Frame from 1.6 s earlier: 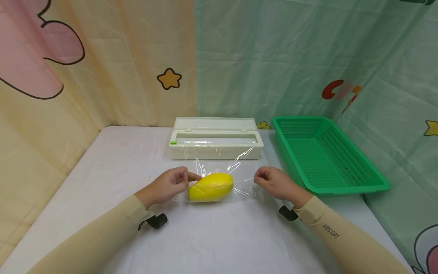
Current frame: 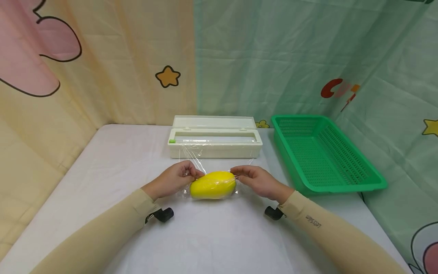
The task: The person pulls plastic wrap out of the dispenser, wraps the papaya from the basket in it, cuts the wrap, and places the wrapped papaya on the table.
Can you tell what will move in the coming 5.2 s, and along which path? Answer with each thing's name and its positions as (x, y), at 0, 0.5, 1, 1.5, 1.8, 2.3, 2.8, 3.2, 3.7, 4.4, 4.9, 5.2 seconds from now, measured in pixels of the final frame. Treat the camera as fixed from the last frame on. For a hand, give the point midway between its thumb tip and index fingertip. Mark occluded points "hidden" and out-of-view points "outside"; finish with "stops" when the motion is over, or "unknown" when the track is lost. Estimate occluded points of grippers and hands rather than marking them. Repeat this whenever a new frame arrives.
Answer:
yellow papaya: (214, 185) (212, 186) (212, 183) (212, 181) (213, 181) (213, 180) (212, 179) (212, 177) (214, 177) (214, 176) (213, 175) (212, 171)
left hand: (192, 179) (193, 180) (196, 180) (198, 185) (197, 183) (197, 184) (195, 183) (196, 182) (191, 173) (202, 178) (202, 175) (199, 173)
right hand: (234, 176) (236, 176) (228, 185) (226, 187) (226, 187) (226, 183) (227, 179) (225, 180) (226, 178) (224, 177) (224, 178) (224, 174)

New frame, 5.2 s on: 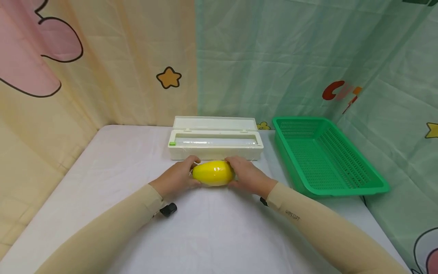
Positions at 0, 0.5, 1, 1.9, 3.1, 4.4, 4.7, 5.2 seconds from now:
yellow papaya: (213, 173) (213, 169) (214, 165) (212, 160) stops
left hand: (200, 175) (199, 170) (198, 169) (200, 160) (200, 164) stops
right hand: (225, 175) (225, 169) stops

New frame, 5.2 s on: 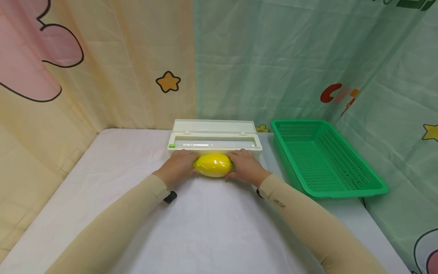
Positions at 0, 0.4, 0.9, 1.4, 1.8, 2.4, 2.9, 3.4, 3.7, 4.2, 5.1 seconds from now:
clear plastic wrap sheet: (214, 160) (213, 160) (213, 159) (213, 159) (211, 161) (211, 160) (211, 161) (210, 161) (210, 161) (209, 163) (200, 168)
left hand: (197, 166) (197, 167) (196, 170) (195, 170) (194, 169) (192, 168) (189, 167) (184, 169) (180, 170) (175, 171) (166, 168)

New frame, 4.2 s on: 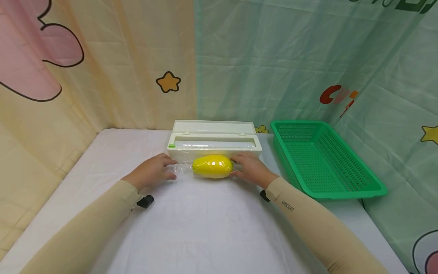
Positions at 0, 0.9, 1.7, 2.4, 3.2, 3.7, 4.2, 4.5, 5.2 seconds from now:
clear plastic wrap sheet: (210, 163) (201, 168) stops
left hand: (174, 171) (165, 168) (160, 150) (172, 142) (175, 143) stops
right hand: (228, 169) (230, 171) (221, 165) (216, 164) (203, 154) (188, 147) (174, 142) (171, 143) (170, 148)

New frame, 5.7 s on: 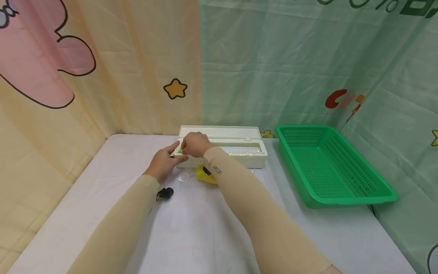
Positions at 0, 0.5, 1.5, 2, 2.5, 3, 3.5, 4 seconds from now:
small green slide cutter: (181, 151) (186, 151) (219, 151) (222, 151) (245, 151) (251, 152) (257, 152) (263, 150)
right hand: (180, 151) (186, 152) (219, 152) (224, 153) (245, 152) (251, 151) (259, 151) (266, 150)

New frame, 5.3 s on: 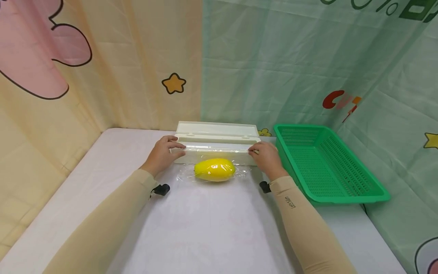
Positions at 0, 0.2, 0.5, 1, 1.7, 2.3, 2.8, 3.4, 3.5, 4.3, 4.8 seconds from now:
yellow papaya: (215, 170) (215, 170) (215, 170) (214, 170) (215, 175) (224, 185) (221, 183) stops
clear plastic wrap sheet: (214, 164) (214, 165) (215, 165) (214, 167) (214, 174) (224, 184) (221, 183) stops
left hand: (183, 151) (182, 152) (183, 153) (182, 157) (185, 163) (214, 200) (211, 186) (207, 188) (208, 189) (206, 186) (207, 185)
right hand: (248, 152) (248, 153) (248, 153) (245, 157) (246, 158) (246, 159) (248, 162) (253, 167) (251, 167) (247, 180) (234, 173)

